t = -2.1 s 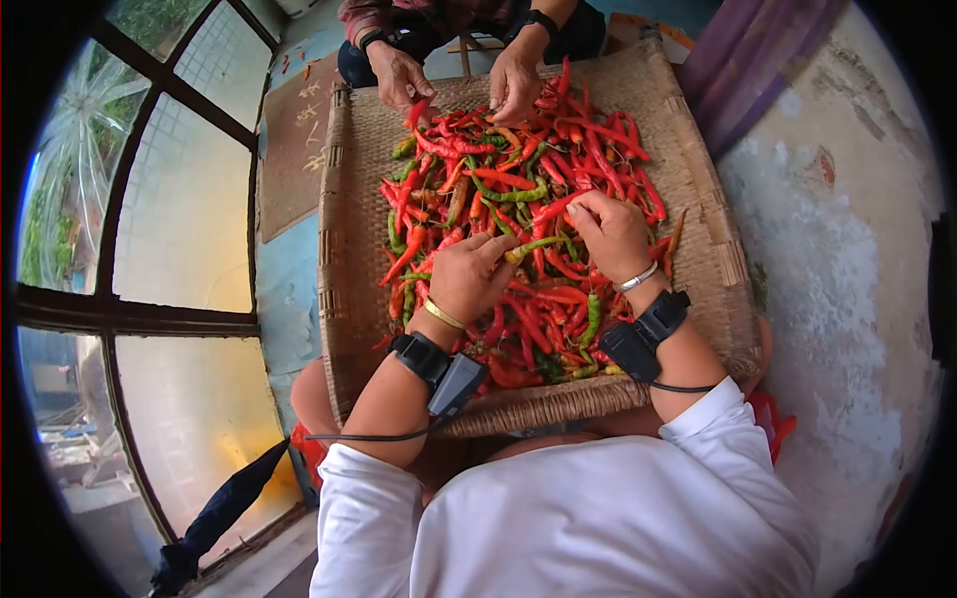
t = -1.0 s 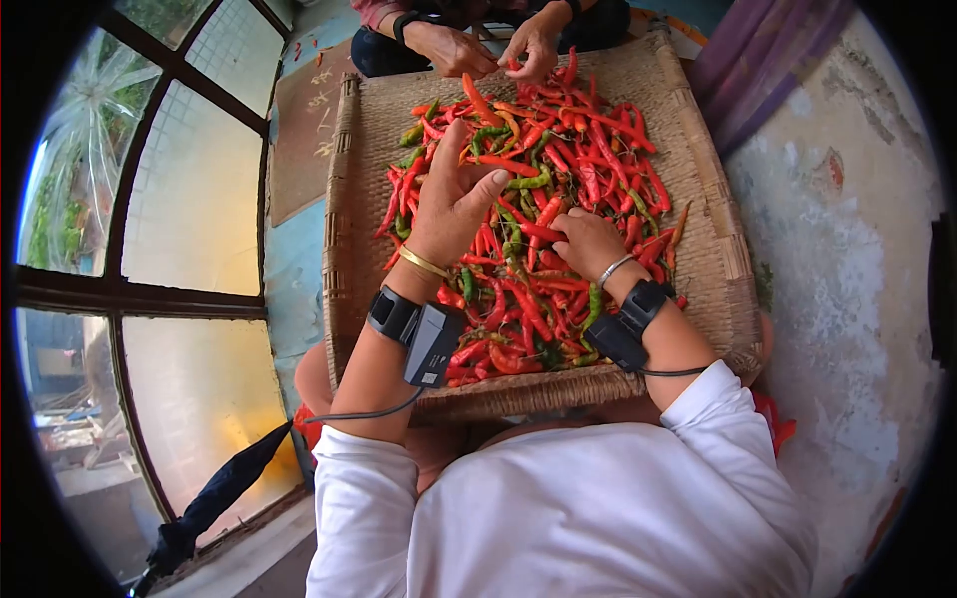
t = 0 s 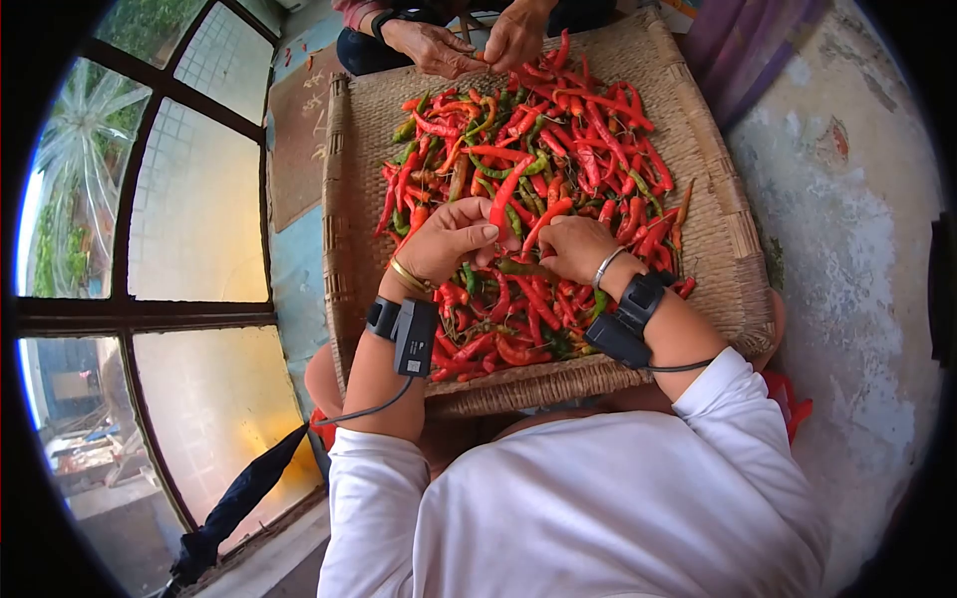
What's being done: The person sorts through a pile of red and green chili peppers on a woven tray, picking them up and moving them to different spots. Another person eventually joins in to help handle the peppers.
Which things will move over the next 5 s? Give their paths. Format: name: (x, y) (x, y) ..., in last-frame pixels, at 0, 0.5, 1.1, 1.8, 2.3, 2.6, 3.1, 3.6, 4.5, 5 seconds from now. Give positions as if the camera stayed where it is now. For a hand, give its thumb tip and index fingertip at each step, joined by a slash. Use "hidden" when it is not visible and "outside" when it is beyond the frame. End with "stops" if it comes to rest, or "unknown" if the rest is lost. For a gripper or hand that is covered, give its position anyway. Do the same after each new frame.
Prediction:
tapered red chili pepper: (507, 188) (502, 176) (517, 172) (506, 119) hidden hidden hidden hidden hidden hidden
slender red chili pepper: hidden (568, 236) (564, 263) (564, 263) hidden hidden hidden hidden hidden hidden
long red chili pepper: hidden hidden hidden (575, 207) (554, 224) (545, 225) (522, 132) stops
left hand: (489, 219)/(501, 215) (486, 201)/(495, 204) (495, 201)/(500, 202) (506, 261)/(503, 259) (529, 247)/(523, 232) (526, 247)/(522, 236) (491, 229)/(486, 209) (518, 256)/(516, 242) (516, 263)/(514, 249) (528, 251)/(520, 237)
right hand: (548, 259)/(552, 247) (571, 180)/(570, 190) (547, 199)/(540, 192) (563, 217)/(560, 219) (566, 217)/(560, 204) (566, 224)/(564, 214) (563, 183)/(558, 166) (546, 233)/(553, 220) (581, 161)/(571, 144) (518, 240)/(522, 231)

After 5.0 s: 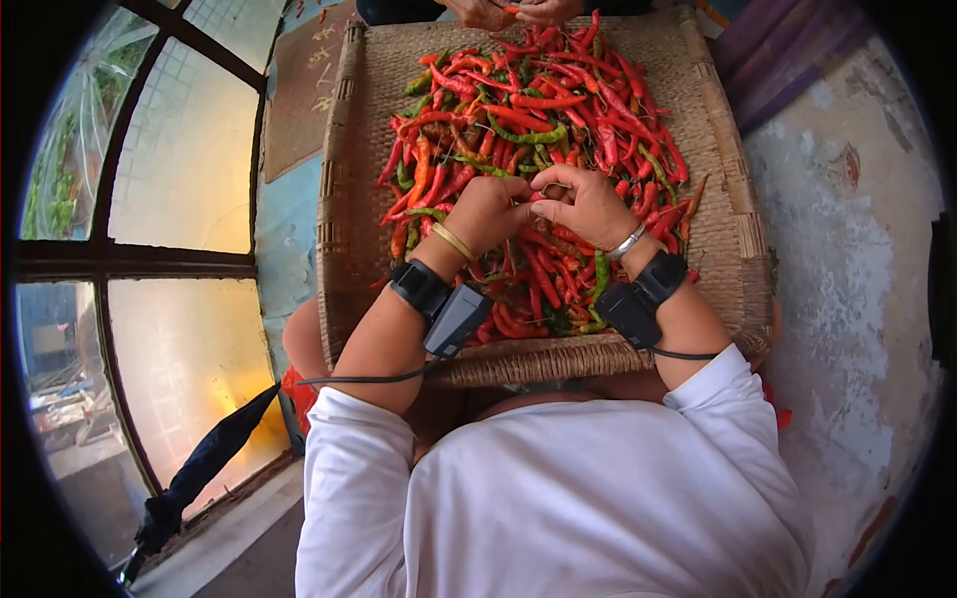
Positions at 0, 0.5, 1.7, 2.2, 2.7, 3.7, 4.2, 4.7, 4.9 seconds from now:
small red chili pepper: hidden hidden (576, 249) (573, 226) (575, 220) hidden hidden hidden hidden
left hand: (542, 217)/(534, 202) (553, 234)/(555, 215) (548, 252)/(551, 237) (547, 224)/(535, 225) (556, 235)/(548, 214) (568, 241)/(570, 228) (508, 168)/(513, 159) (515, 275)/(505, 262) (533, 261)/(527, 243)
right hand: (535, 204)/(538, 195) (626, 122)/(616, 109) (586, 281)/(599, 261) (596, 225)/(608, 236) (595, 226)/(602, 220) (572, 257)/(579, 242) (589, 203)/(587, 210) (585, 211)/(585, 214) (575, 228)/(575, 225)

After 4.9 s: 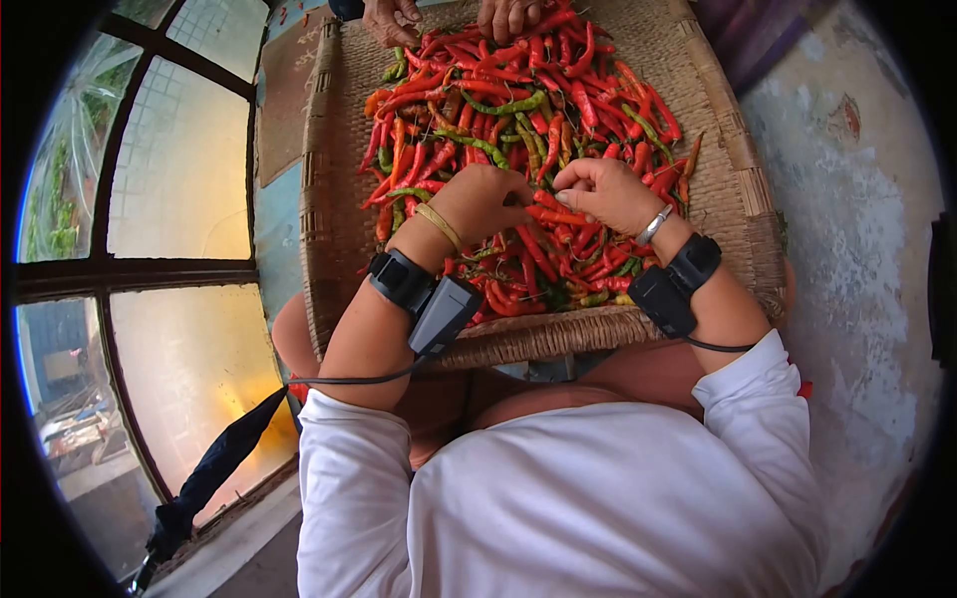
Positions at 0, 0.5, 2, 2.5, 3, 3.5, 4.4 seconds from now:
short red chili pepper: hidden hidden hidden (582, 186) (558, 184) hidden hidden
long orange-red chili pepper: hidden hidden hidden hidden hidden (548, 213) (508, 85)
left hand: (520, 232)/(514, 214) (483, 131)/(479, 140) (406, 104)/(379, 98) (549, 222)/(553, 192) (545, 195)/(538, 183) (530, 187)/(526, 169) (512, 129)/(514, 117)
right hand: (562, 193)/(562, 191) (568, 212)/(581, 215) (579, 188)/(581, 166) (586, 201)/(596, 185) (566, 178)/(565, 187) (569, 229)/(575, 211) (581, 158)/(575, 161)

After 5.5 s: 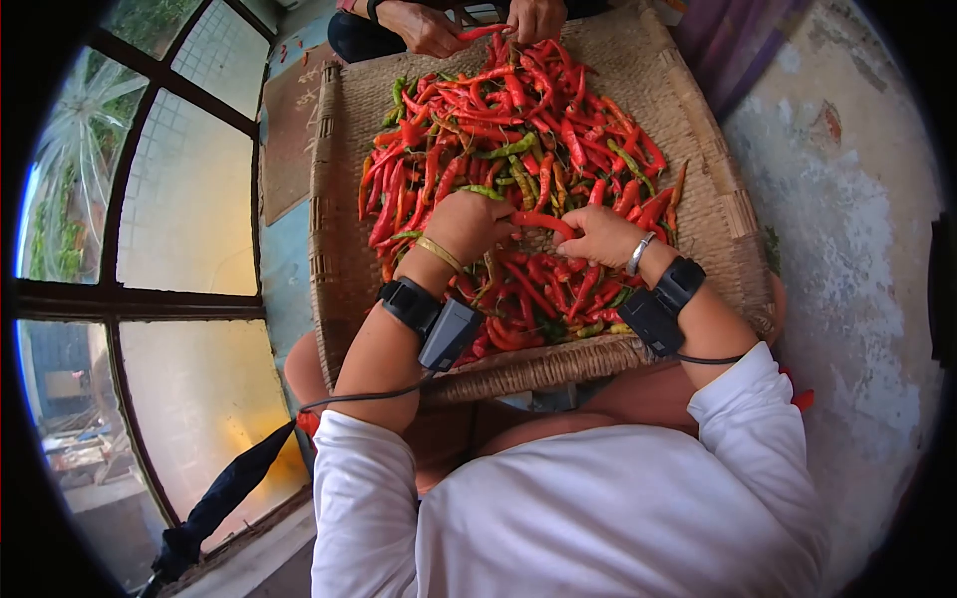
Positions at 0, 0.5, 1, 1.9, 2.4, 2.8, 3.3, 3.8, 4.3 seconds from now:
glossy red chili pepper: (541, 223) (392, 210) stops
curled orange-red chili pepper: hidden hidden hidden (547, 217) (509, 163) (479, 127) hidden hidden hidden
thick red chili pepper: hidden hidden hidden hidden hidden hidden hidden (534, 180) (520, 203)
left hand: (513, 229)/(505, 219) (493, 188)/(489, 162) (531, 273)/(547, 256) (549, 228)/(550, 211) (500, 180)/(499, 170) (542, 251)/(543, 229) (549, 283)/(558, 260) (553, 224)/(554, 210) (550, 229)/(555, 232)
right hand: (558, 252)/(562, 249) (570, 250)/(565, 235) (565, 277)/(561, 259) (575, 224)/(564, 216) (584, 216)/(582, 199) (589, 263)/(583, 250) (595, 250)/(593, 245) (568, 191)/(576, 191) (554, 198)/(555, 198)

